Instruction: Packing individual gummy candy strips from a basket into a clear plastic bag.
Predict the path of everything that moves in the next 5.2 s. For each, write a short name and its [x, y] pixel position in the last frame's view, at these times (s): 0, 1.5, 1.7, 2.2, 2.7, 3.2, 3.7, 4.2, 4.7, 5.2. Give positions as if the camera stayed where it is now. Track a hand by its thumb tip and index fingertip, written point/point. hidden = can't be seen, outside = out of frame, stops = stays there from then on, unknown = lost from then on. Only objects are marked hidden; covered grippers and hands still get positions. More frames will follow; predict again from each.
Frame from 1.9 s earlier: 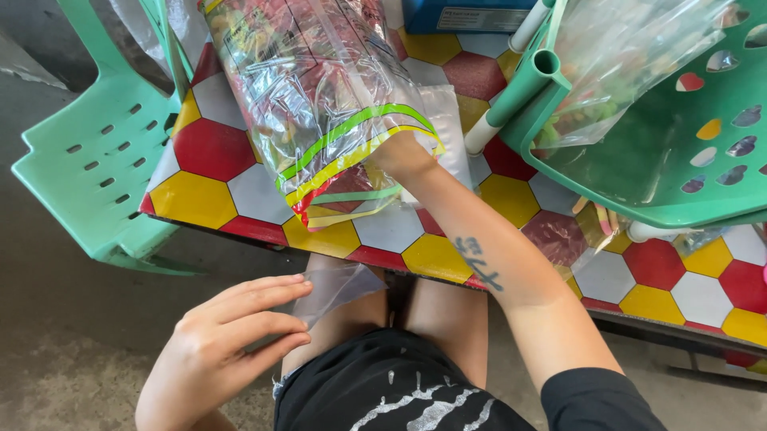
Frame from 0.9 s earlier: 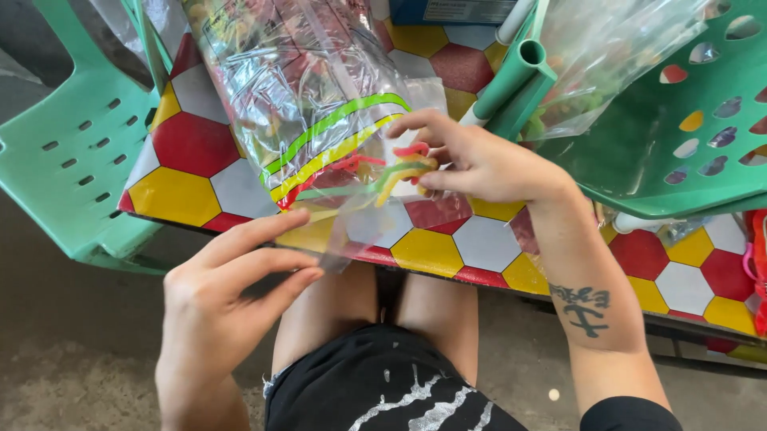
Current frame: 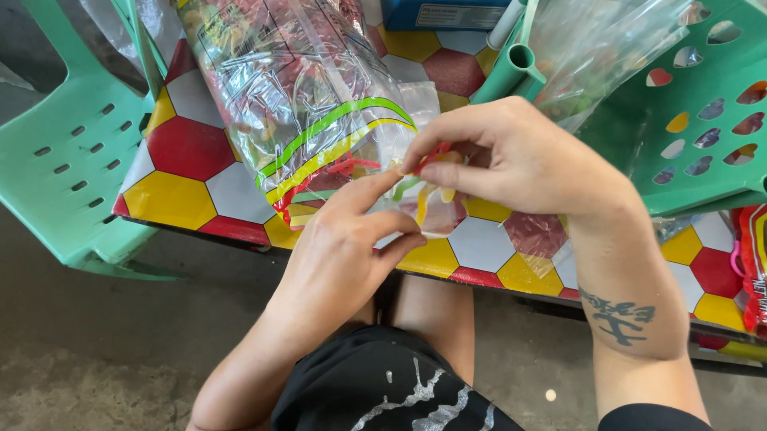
small clear plastic bag: [419, 210] [309, 261] [300, 255] [307, 247] [359, 204] [393, 191] [398, 194] [334, 221] [314, 225] [314, 219]
red, green and yellow gummy strips: [425, 182] [311, 265] [303, 264] [313, 257] hidden hidden hidden hidden hidden hidden
red and green gummy strips: hidden hidden hidden hidden [434, 146] [413, 155] [417, 161] [338, 229] [318, 234] [313, 231]
left hand: [424, 237]/[420, 227] [307, 302]/[301, 297] [301, 297]/[294, 294] [304, 285]/[299, 285] [364, 239]/[361, 229] [413, 212]/[405, 208] [411, 214]/[408, 205] [327, 258]/[319, 255] [301, 255]/[297, 256] [310, 251]/[304, 251]
right hand: [420, 173]/[404, 170] [368, 180]/[362, 188] [359, 155]/[354, 162] [347, 146]/[345, 154] [453, 154]/[427, 154] [424, 159]/[422, 163] [418, 170]/[412, 164] [404, 172]/[397, 175] [355, 175]/[364, 176] [351, 105]/[354, 115]

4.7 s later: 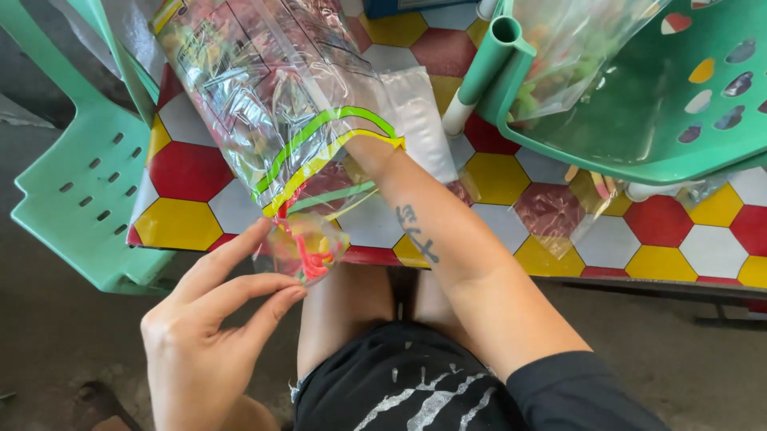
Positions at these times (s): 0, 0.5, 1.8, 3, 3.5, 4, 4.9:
small clear plastic bag: [304, 249] [303, 243] [320, 240] [399, 231] [436, 220] [686, 107] [606, 55]
green and yellow gummy strips: hidden hidden [378, 185] [384, 225] hidden hidden hidden
left hand: [294, 281]/[291, 283] [303, 276]/[297, 277] [325, 271]/[316, 266] [410, 254]/[403, 250] [431, 253]/[428, 246] [431, 223]/[429, 201] [439, 217]/[437, 215]
right hand: [360, 175]/[369, 174] [341, 108]/[345, 118] [389, 186]/[379, 178] [404, 205]/[375, 212] [463, 226]/[452, 165] [626, 129]/[642, 132] [567, 93]/[603, 67]

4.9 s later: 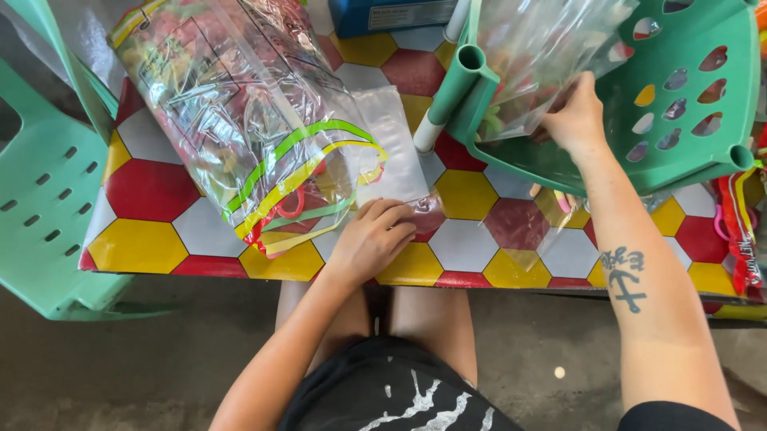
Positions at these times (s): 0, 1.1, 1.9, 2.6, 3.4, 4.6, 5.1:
small clear plastic bag: [419, 213] [417, 301] [164, 333] [235, 316] [349, 248] [352, 236] [342, 245]
green, red and orange gummy strips: hidden hidden hidden hidden [389, 216] [362, 208] [342, 221]
left hand: [414, 229]/[412, 227] [401, 307]/[373, 306] [83, 397]/[91, 383] [184, 351]/[189, 342] [361, 286]/[357, 283] [360, 270]/[358, 266] [349, 281]/[344, 276]
right hand: [530, 112]/[561, 88] [414, 284]/[439, 271] [302, 186]/[308, 153] [327, 167]/[340, 172] [382, 214]/[373, 205] [390, 193]/[360, 193] [351, 215]/[352, 212]

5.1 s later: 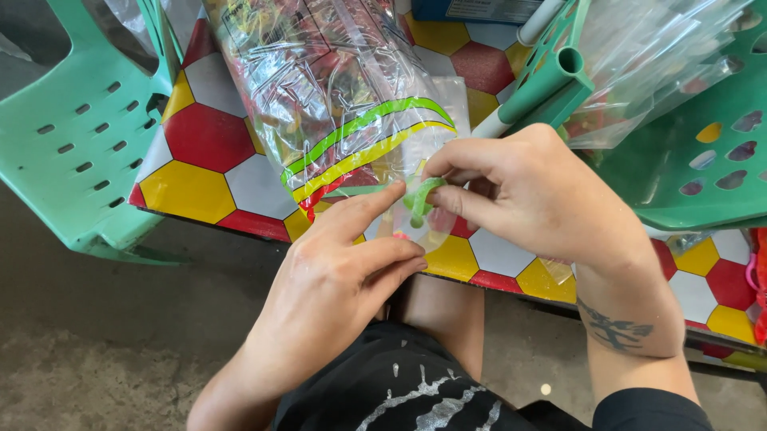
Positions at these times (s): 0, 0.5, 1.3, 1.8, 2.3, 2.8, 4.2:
small clear plastic bag: [417, 223] [422, 221] [261, 246] [237, 255] [272, 256] [297, 257] [418, 222]
green, red and orange gummy strips: [422, 199] [432, 190] [290, 255] [267, 272] [289, 277] [311, 268] hidden
left hand: [419, 259]/[414, 254] [423, 260]/[421, 248] [230, 289]/[241, 273] [200, 285]/[200, 276] [251, 286]/[255, 276] [293, 280]/[291, 271] [436, 255]/[433, 247]
right hand: [432, 195]/[433, 192] [435, 195]/[442, 183] [396, 192]/[380, 179] [329, 155]/[342, 131] [343, 153]/[359, 134] [332, 137]/[353, 124] [460, 189]/[468, 161]

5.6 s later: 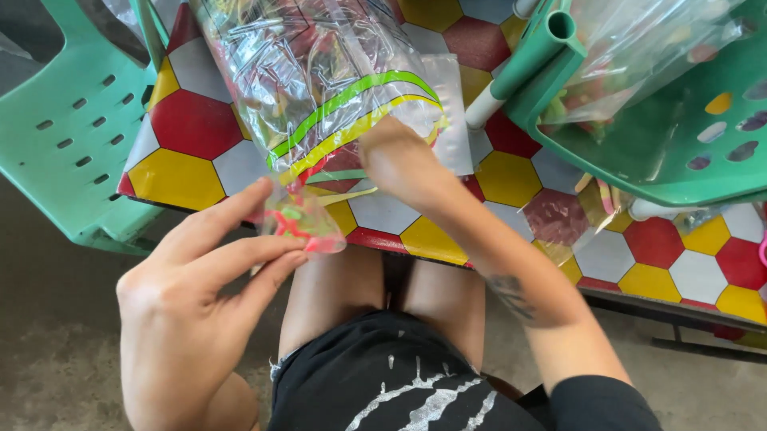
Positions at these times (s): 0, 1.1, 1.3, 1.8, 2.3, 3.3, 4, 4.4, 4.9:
small clear plastic bag: [300, 219] [308, 224] [310, 224] [332, 219] [380, 221] [439, 223] [405, 204] [427, 218] [433, 217]
red and green gummy strips: [297, 227] [313, 225] [315, 226] hidden hidden hidden hidden hidden hidden
green, yellow and red gummy strips: hidden hidden hidden [394, 143] [403, 179] [489, 138] [463, 199] [457, 199] [444, 210]
left hand: [296, 247]/[293, 238] [306, 239]/[300, 233] [308, 238]/[300, 232] [337, 235]/[335, 229] [394, 251]/[391, 240] [430, 228]/[423, 219] [417, 234]/[416, 224] [439, 252]/[439, 250] [445, 246]/[442, 234]
right hand: [375, 159]/[375, 159] [355, 129]/[367, 122] [384, 134]/[399, 133] [393, 131]/[391, 109] [418, 182]/[437, 159] [522, 141]/[537, 137] [475, 200]/[493, 177] [462, 214]/[452, 203] [484, 207]/[465, 221]

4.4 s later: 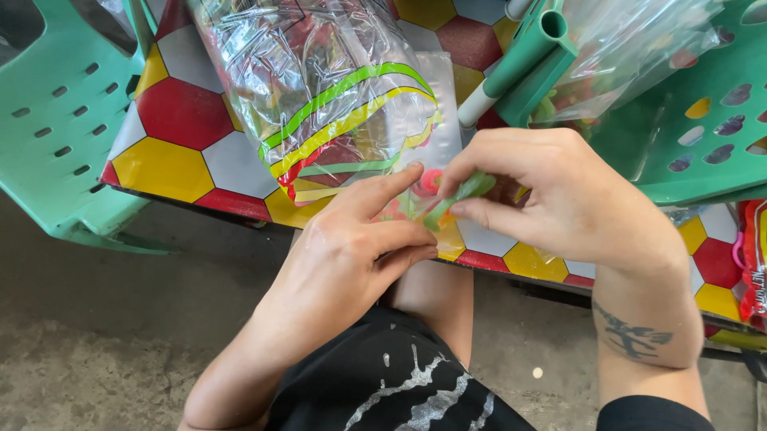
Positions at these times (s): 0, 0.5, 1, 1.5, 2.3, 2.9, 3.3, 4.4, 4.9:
small clear plastic bag: [419, 213] [426, 212] [433, 207] [444, 191] [428, 205] [426, 210] [426, 217] [427, 221] [435, 213]
green, yellow and red gummy strips: [449, 195] [436, 205] [457, 184] [449, 165] [419, 183] [417, 187] [421, 193] [432, 202] [446, 199]
left hand: [431, 248]/[431, 246] [437, 241]/[434, 229] [427, 232]/[428, 222] [439, 206]/[446, 199] [421, 205]/[417, 204] [416, 212]/[416, 208] [416, 216]/[419, 209] [420, 226]/[414, 226] [424, 227]/[426, 226]
right hand: [454, 210]/[444, 199] [476, 203]/[457, 216] [473, 162]/[465, 150] [463, 144]/[469, 130] [429, 179]/[429, 172] [423, 188]/[427, 179] [426, 186]/[427, 181] [431, 199]/[441, 189] [447, 185]/[462, 189]

